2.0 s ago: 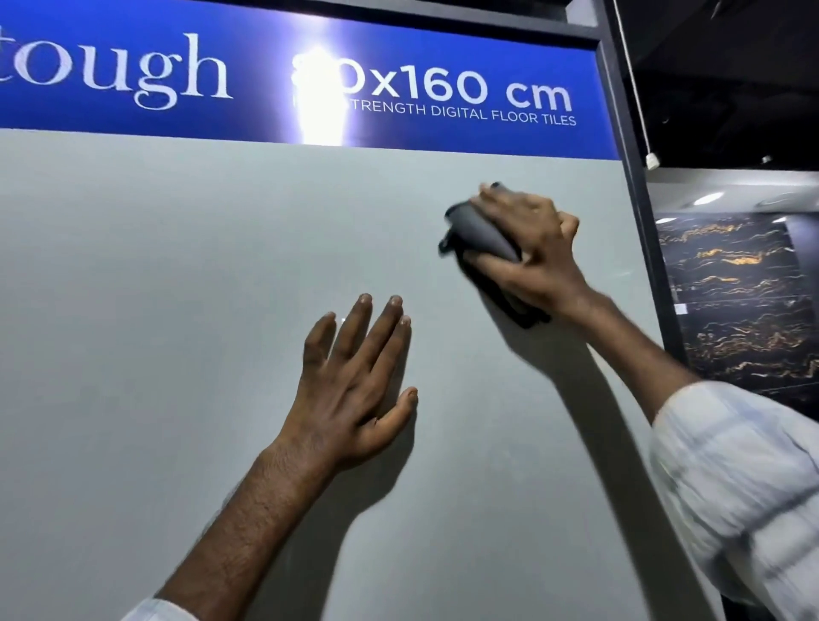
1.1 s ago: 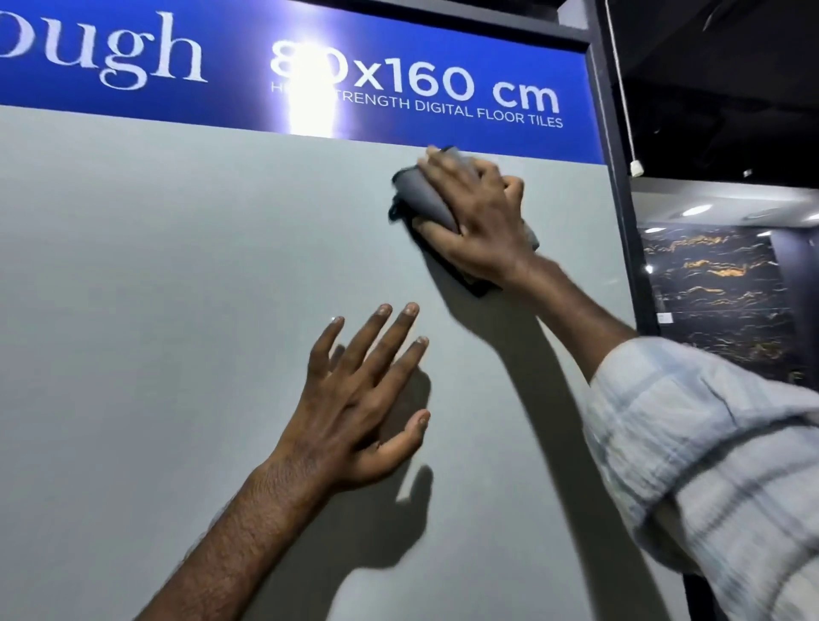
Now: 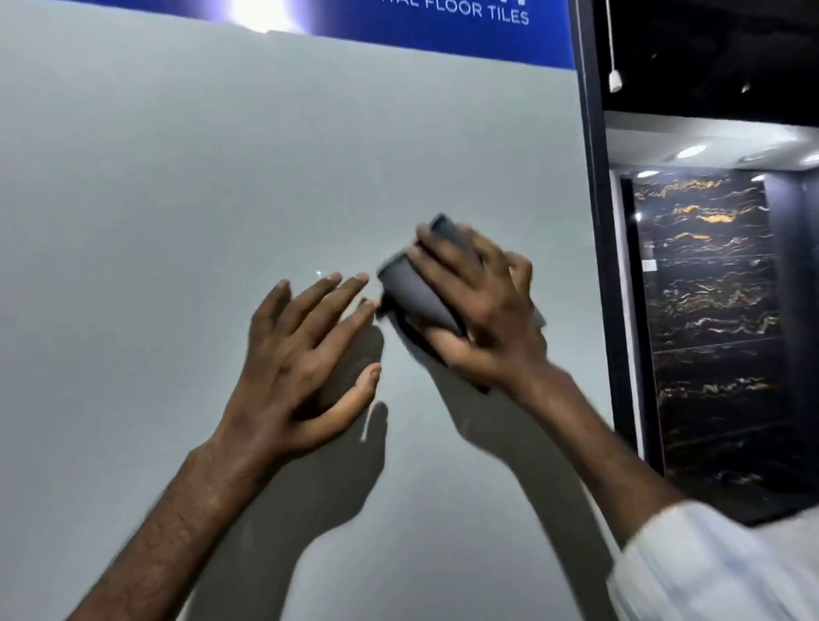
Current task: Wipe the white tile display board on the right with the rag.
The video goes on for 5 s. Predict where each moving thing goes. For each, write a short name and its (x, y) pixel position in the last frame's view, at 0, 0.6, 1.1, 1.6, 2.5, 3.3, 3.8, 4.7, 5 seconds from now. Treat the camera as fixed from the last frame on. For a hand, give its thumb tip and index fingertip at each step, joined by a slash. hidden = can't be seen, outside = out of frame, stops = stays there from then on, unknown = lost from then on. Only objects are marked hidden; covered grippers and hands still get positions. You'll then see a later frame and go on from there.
gray rag with black trim: (445, 292) (500, 499) (498, 612) outside outside (569, 526) (553, 446) (571, 196) (567, 190)
left hand: (366, 369)/(361, 308) (334, 545)/(337, 465) (362, 617)/(356, 533) outside/(380, 572) (454, 584)/(447, 513) (450, 457)/(438, 376) (447, 448)/(438, 383) (448, 238)/(435, 173) (444, 244)/(432, 182)
right hand: (438, 322)/(431, 255) (498, 506)/(483, 438) outside/(479, 553) outside outside (532, 512)/(572, 469) (533, 437)/(558, 382) (547, 171)/(586, 124) (540, 167)/(562, 108)

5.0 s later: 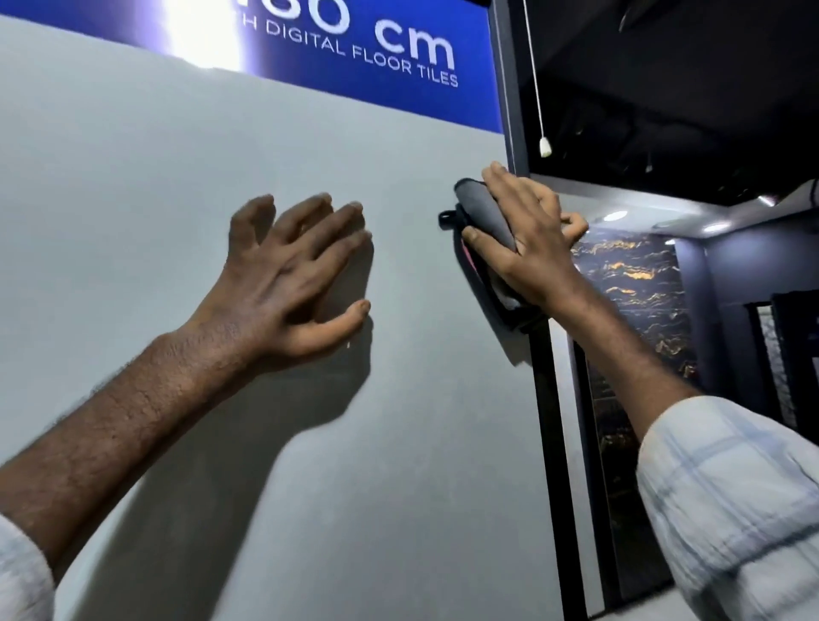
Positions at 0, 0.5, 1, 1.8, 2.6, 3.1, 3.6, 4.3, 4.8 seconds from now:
gray rag with black trim: (495, 246) (422, 169) (498, 200) (494, 555) outside outside outside outside outside
left hand: (359, 299)/(351, 229) (357, 296)/(349, 232) (359, 306)/(354, 252) outside/(344, 607) outside outside outside outside outside
right hand: (467, 220)/(489, 165) (384, 145)/(406, 84) (471, 191)/(488, 143) (458, 582)/(490, 510) outside outside outside outside outside

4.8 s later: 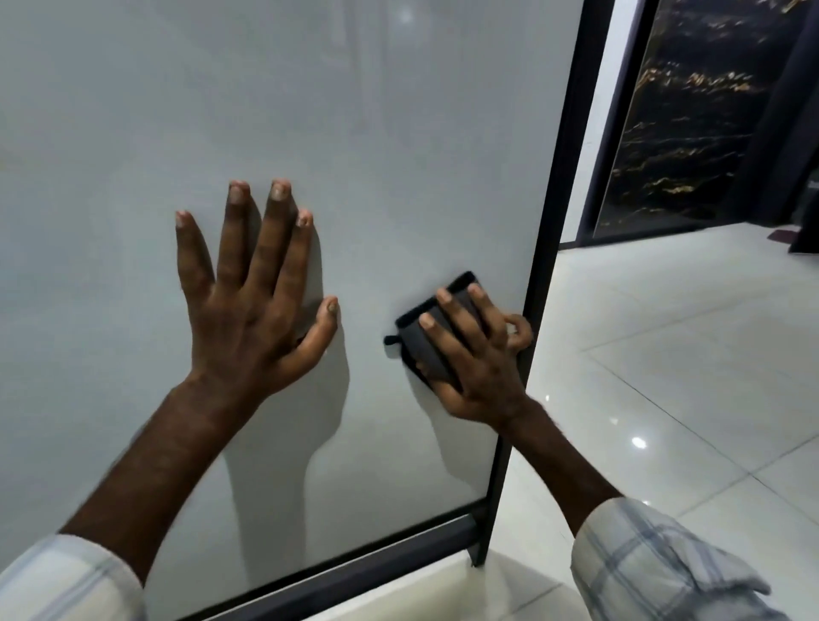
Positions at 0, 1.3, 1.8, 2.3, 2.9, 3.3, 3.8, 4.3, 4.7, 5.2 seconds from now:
gray rag with black trim: (444, 333) hidden (435, 443) (386, 494) (398, 444) (394, 381) (415, 308) (471, 154) (456, 64) (367, 67)
left hand: (323, 288)/(287, 207) (319, 400)/(302, 334) (320, 398)/(298, 333) (320, 400)/(300, 333) (322, 401)/(303, 337) (321, 401)/(303, 340) (283, 345)/(270, 274) (258, 231)/(224, 111) (200, 129)/outside (175, 95)/outside

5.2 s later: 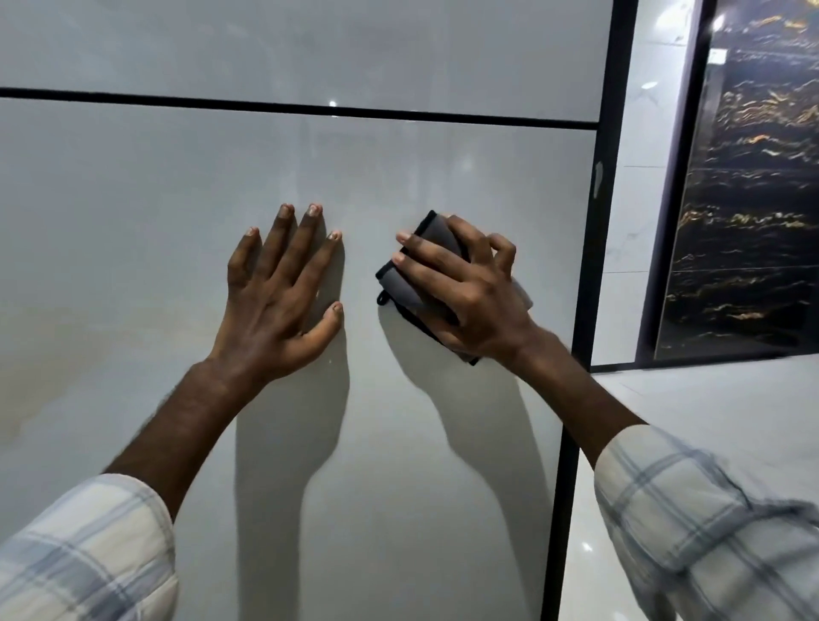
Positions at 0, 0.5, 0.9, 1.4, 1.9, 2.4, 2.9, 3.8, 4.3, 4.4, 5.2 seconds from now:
gray rag with black trim: (442, 282) (458, 229) (459, 208) (415, 232) (428, 229) (390, 220) (387, 201) (392, 245) (409, 311) (370, 342) (426, 381)
left hand: (331, 298)/(323, 226) (331, 298)/(321, 230) (331, 298)/(319, 232) (307, 268)/(292, 202) (315, 278)/(300, 207) (221, 275)/(200, 199) (223, 283)/(203, 209) (248, 370)/(231, 299) (247, 368)/(230, 297) (248, 369)/(230, 298) (243, 451)/(241, 388)
right hand: (430, 277)/(423, 226) (441, 238)/(446, 181) (448, 220)/(454, 160) (398, 234)/(391, 191) (407, 239)/(406, 183) (387, 221)/(392, 163) (368, 183)/(402, 133) (373, 245)/(397, 195) (383, 301)/(423, 262) (339, 360)/(357, 311) (398, 385)/(432, 348)

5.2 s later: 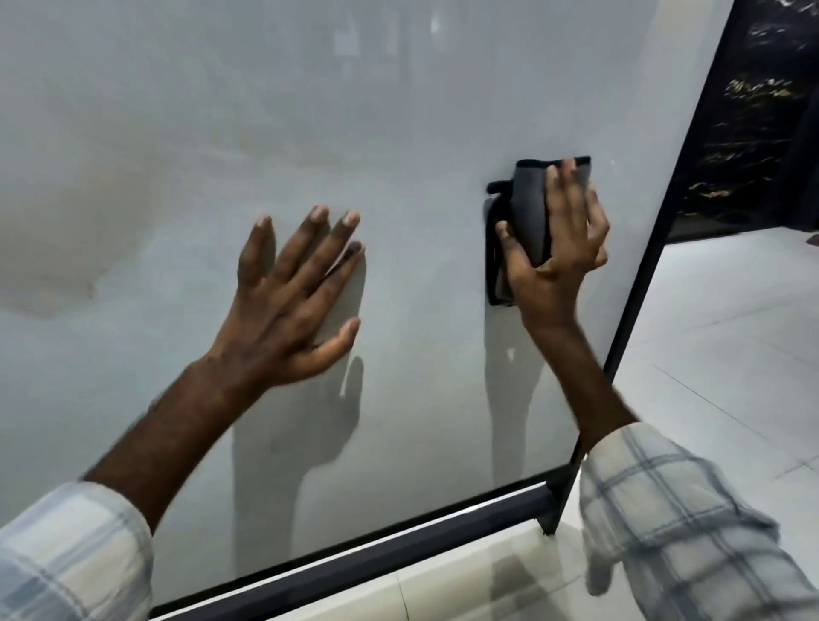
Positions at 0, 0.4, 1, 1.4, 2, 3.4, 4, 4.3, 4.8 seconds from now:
gray rag with black trim: (535, 224) (454, 316) (475, 343) (465, 374) (443, 415) (448, 415) (421, 490) (403, 453) (405, 495)
left hand: (346, 306)/(342, 236) (339, 346)/(337, 281) (341, 345)/(335, 279) (343, 393)/(346, 333) (347, 395)/(346, 334) (351, 398)/(344, 333) (350, 397)/(343, 333) (349, 398)/(343, 333) (348, 395)/(336, 333)
right hand: (501, 231)/(544, 185) (466, 320)/(462, 278) (474, 354)/(492, 314) (440, 387)/(470, 347) (431, 407)/(472, 383) (450, 408)/(497, 402) (448, 469)/(443, 468) (386, 469)/(387, 423) (409, 494)/(377, 495)

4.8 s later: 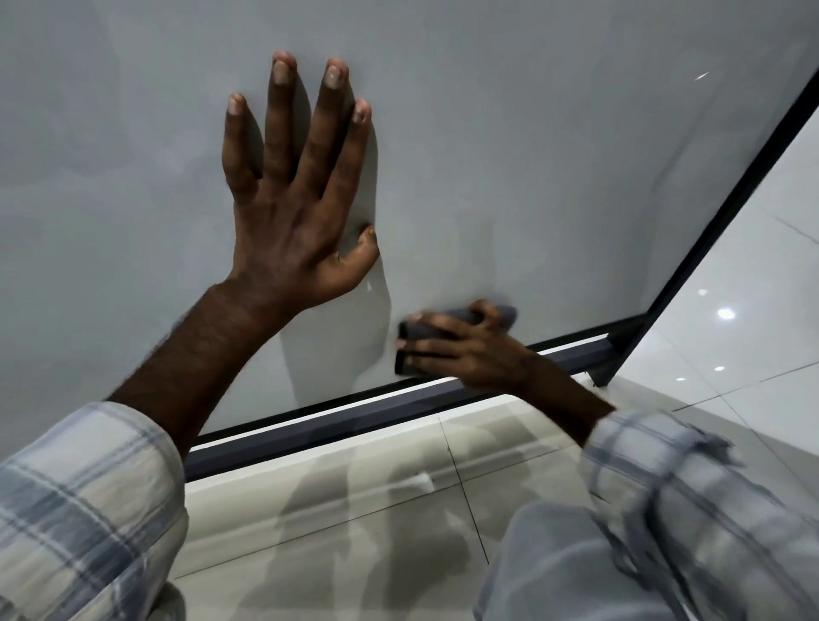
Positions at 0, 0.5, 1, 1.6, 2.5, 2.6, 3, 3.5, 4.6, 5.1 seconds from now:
gray rag with black trim: (445, 338) (499, 239) (569, 135) (428, 97) outside outside outside hidden hidden hidden
left hand: (362, 205)/(330, 96) (362, 205)/(332, 100) (363, 206)/(337, 97) (246, 65)/outside unknown
right hand: (450, 338)/(413, 338) (505, 260)/(478, 218) (525, 190)/(529, 101) (447, 115)/(397, 40) outside outside unknown

